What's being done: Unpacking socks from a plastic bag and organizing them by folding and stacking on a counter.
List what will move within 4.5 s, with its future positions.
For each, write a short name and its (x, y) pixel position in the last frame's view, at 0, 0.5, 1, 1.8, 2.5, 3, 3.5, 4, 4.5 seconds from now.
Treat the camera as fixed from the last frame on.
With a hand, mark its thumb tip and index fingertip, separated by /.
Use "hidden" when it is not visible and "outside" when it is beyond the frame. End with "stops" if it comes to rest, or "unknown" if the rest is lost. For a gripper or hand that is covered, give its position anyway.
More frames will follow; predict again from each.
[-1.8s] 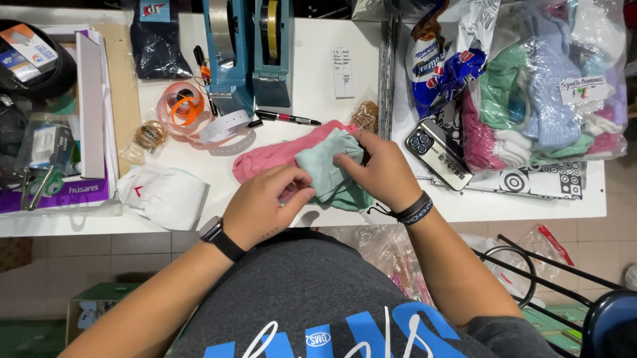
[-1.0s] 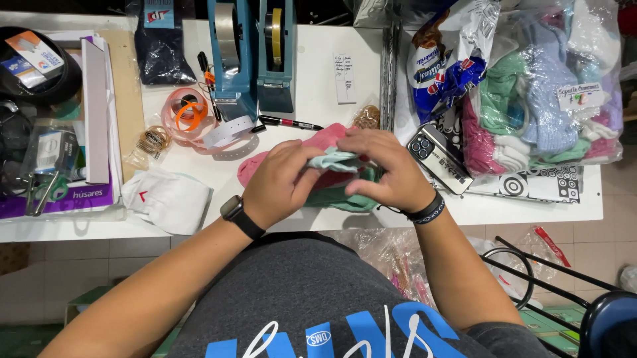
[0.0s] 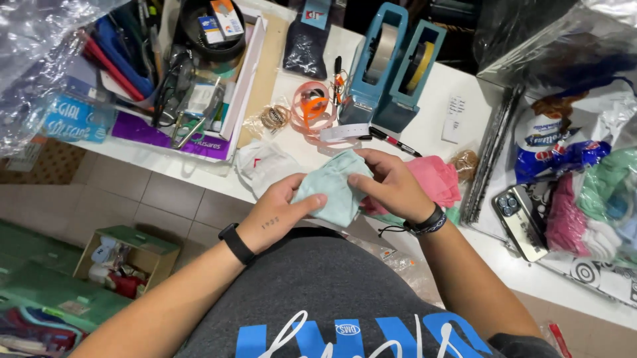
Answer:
mint socks with red logo: (333, 188) (268, 176) (263, 171) (251, 157) (249, 154) (242, 159) (258, 174) (270, 175) (274, 184)
left hand: (321, 193)/(321, 178) (265, 180)/(258, 156) (244, 173)/(240, 144) (239, 172)/(233, 148) (236, 159)/(239, 147) (224, 153)/(234, 147) (248, 154)/(251, 133) (263, 164)/(249, 132) (268, 207)/(255, 168)
right hand: (346, 180)/(338, 159) (275, 187)/(274, 168) (276, 181)/(278, 149) (248, 182)/(262, 168) (240, 176)/(254, 173) (245, 186)/(232, 159) (250, 221)/(250, 167) (272, 193)/(286, 157) (278, 206)/(296, 172)

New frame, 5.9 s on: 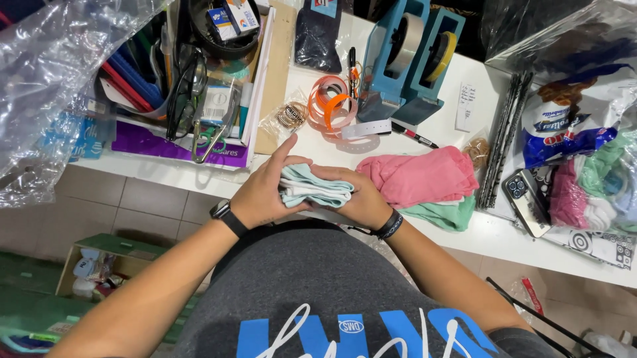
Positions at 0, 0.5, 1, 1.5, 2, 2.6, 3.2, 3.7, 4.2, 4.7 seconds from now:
mint socks with red logo: (315, 197) (314, 203) (312, 186) (304, 191) (317, 176) (333, 174) (345, 179) (376, 166) (354, 171) (295, 183)
white socks with red logo: (317, 189) (314, 187) (307, 187) (299, 188) (291, 189) (309, 190) (314, 188) (322, 187) (314, 186) (286, 198)
left hand: (313, 211)/(295, 137) (313, 208)/(305, 177) (291, 165)/(285, 149) (290, 177)/(285, 168) (287, 169)/(289, 171) (308, 177)/(295, 172) (305, 180)/(292, 191) (300, 183)/(289, 194) (295, 183)/(285, 191) (281, 177)/(284, 182)
right hand: (315, 204)/(315, 173) (317, 203)/(316, 181) (328, 195)/(337, 161) (297, 228)/(301, 156) (302, 192)/(303, 152) (315, 182)/(317, 154) (330, 181)/(332, 151) (384, 153)/(377, 129) (334, 172)/(341, 140) (278, 221)/(288, 153)

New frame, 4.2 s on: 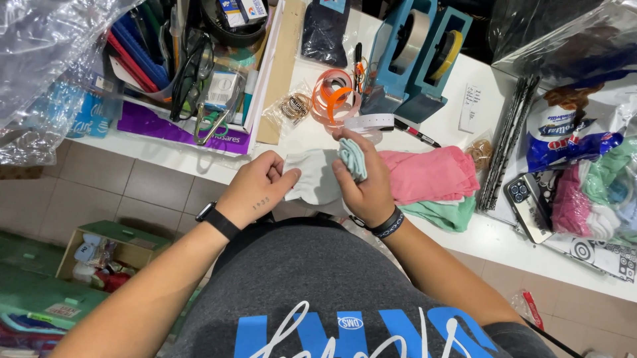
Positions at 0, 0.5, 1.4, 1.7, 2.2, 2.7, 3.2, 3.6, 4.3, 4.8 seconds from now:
mint socks with red logo: (352, 160) (295, 172) (325, 170) (324, 175) (324, 176) (309, 179) (309, 162) stops
white socks with red logo: (313, 176) (285, 188) hidden hidden hidden hidden hidden hidden hidden hidden
pink socks: (429, 175) (429, 175) (429, 175) (429, 175) (429, 175) (429, 175) (424, 173) (437, 175) (450, 184) (448, 187)
left hand: (294, 172)/(284, 180) (281, 166)/(284, 172) (303, 197)/(317, 169) (297, 190)/(309, 172) (304, 203)/(313, 175) (315, 185)/(312, 174) (335, 183)/(330, 169) (402, 194)/(404, 170) (412, 186)/(403, 176) (408, 194)/(400, 187)
right hand: (333, 162)/(341, 130) (275, 209)/(289, 142) (341, 169)/(347, 160) (344, 176)/(345, 166) (340, 180)/(350, 158) (311, 193)/(313, 156) (458, 160)/(468, 154) (457, 168)/(469, 159) (476, 179)/(470, 167) (466, 177)/(472, 177)

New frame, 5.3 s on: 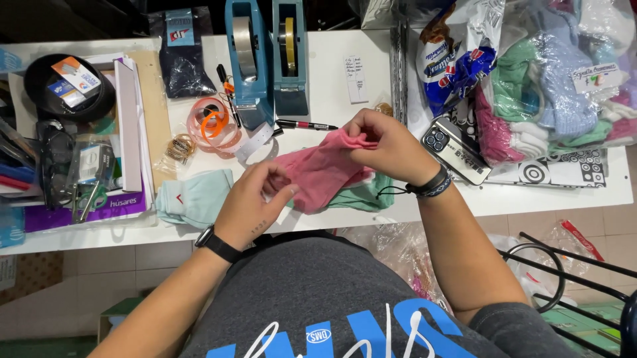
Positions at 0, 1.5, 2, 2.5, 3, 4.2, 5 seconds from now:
mint socks with red logo: (194, 198) (194, 198) (194, 198) (194, 198) (194, 198) (183, 201) (176, 195)
pink socks: (323, 169) (281, 180) (304, 192) (276, 176) (273, 179) (195, 212) (186, 199)
left hand: (295, 189)/(286, 175) (261, 158)/(290, 186) (300, 203)/(313, 184) (274, 160)/(300, 161) (257, 164)/(285, 165) (166, 216)/(119, 197) (157, 210)/(147, 197)
right hand: (353, 154)/(352, 141) (286, 169)/(295, 161) (295, 157)/(291, 124) (270, 199)/(257, 197) (275, 205)/(256, 194) (204, 203)/(176, 202) (187, 190)/(153, 166)

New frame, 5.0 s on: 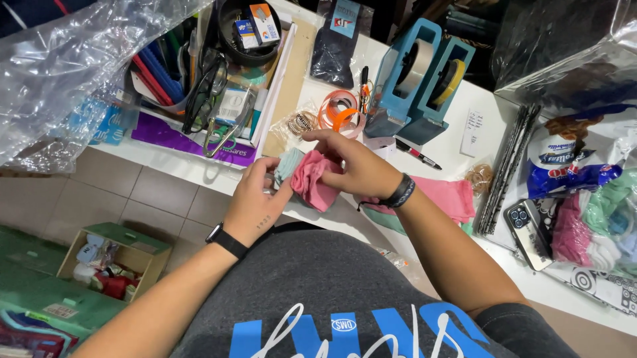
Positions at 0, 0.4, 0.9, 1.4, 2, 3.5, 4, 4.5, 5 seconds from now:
mint socks with red logo: (289, 167) (317, 178) (323, 191) (324, 191) (312, 192) (356, 217) (318, 186) stops
white socks with red logo: hidden hidden (326, 177) hidden hidden (319, 198) (306, 194) (292, 190) (302, 185)
pink socks: (317, 180) (363, 207) (382, 208) (376, 189) (396, 180) stops
left hand: (289, 179)/(276, 162) (314, 170)/(280, 147) (311, 194)/(300, 161) (319, 192)/(305, 150) (302, 164)/(303, 152) (314, 196)/(311, 177) (307, 171)/(313, 166) (303, 150)/(316, 160) (297, 177)/(313, 158)
right hand: (326, 174)/(306, 139) (366, 194)/(349, 187) (384, 196)/(367, 187) (355, 187)/(352, 168) (315, 195)/(324, 176) (356, 229)/(345, 199) (333, 187)/(343, 171) (326, 180)/(338, 176) (322, 199)/(322, 159)

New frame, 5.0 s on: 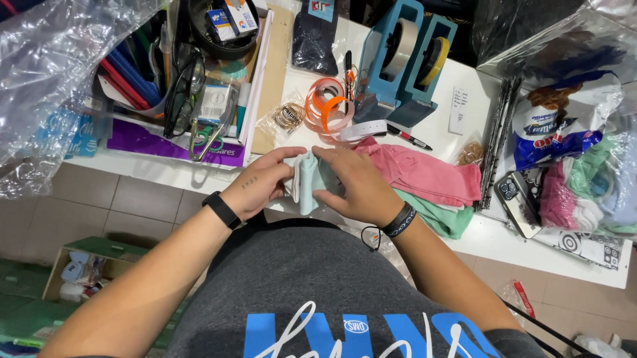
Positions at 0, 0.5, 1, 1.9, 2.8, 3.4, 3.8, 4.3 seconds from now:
mint socks with red logo: (313, 182) (318, 193) (325, 211) (344, 232) (350, 190) (332, 196) (330, 199) (322, 195)
white socks with red logo: (297, 180) (301, 187) (309, 202) (326, 215) (317, 198) (327, 163) (324, 171) (320, 182)
folded mint socks: hidden (308, 160) (307, 167) (317, 174) (321, 155) (327, 145) (319, 159) (317, 162)
left hand: (291, 173)/(304, 151) (289, 176)/(308, 156) (287, 182)/(298, 154) (292, 163)/(308, 151) (342, 159)/(337, 155) (302, 149)/(321, 141) (329, 185)/(316, 158) (322, 208)/(302, 149)
right hand: (318, 193)/(315, 152) (315, 193)/(313, 168) (325, 183)/(317, 184) (334, 203)/(338, 206) (344, 184)/(342, 167) (326, 187)/(342, 145) (325, 191)/(329, 172) (331, 208)/(336, 143)

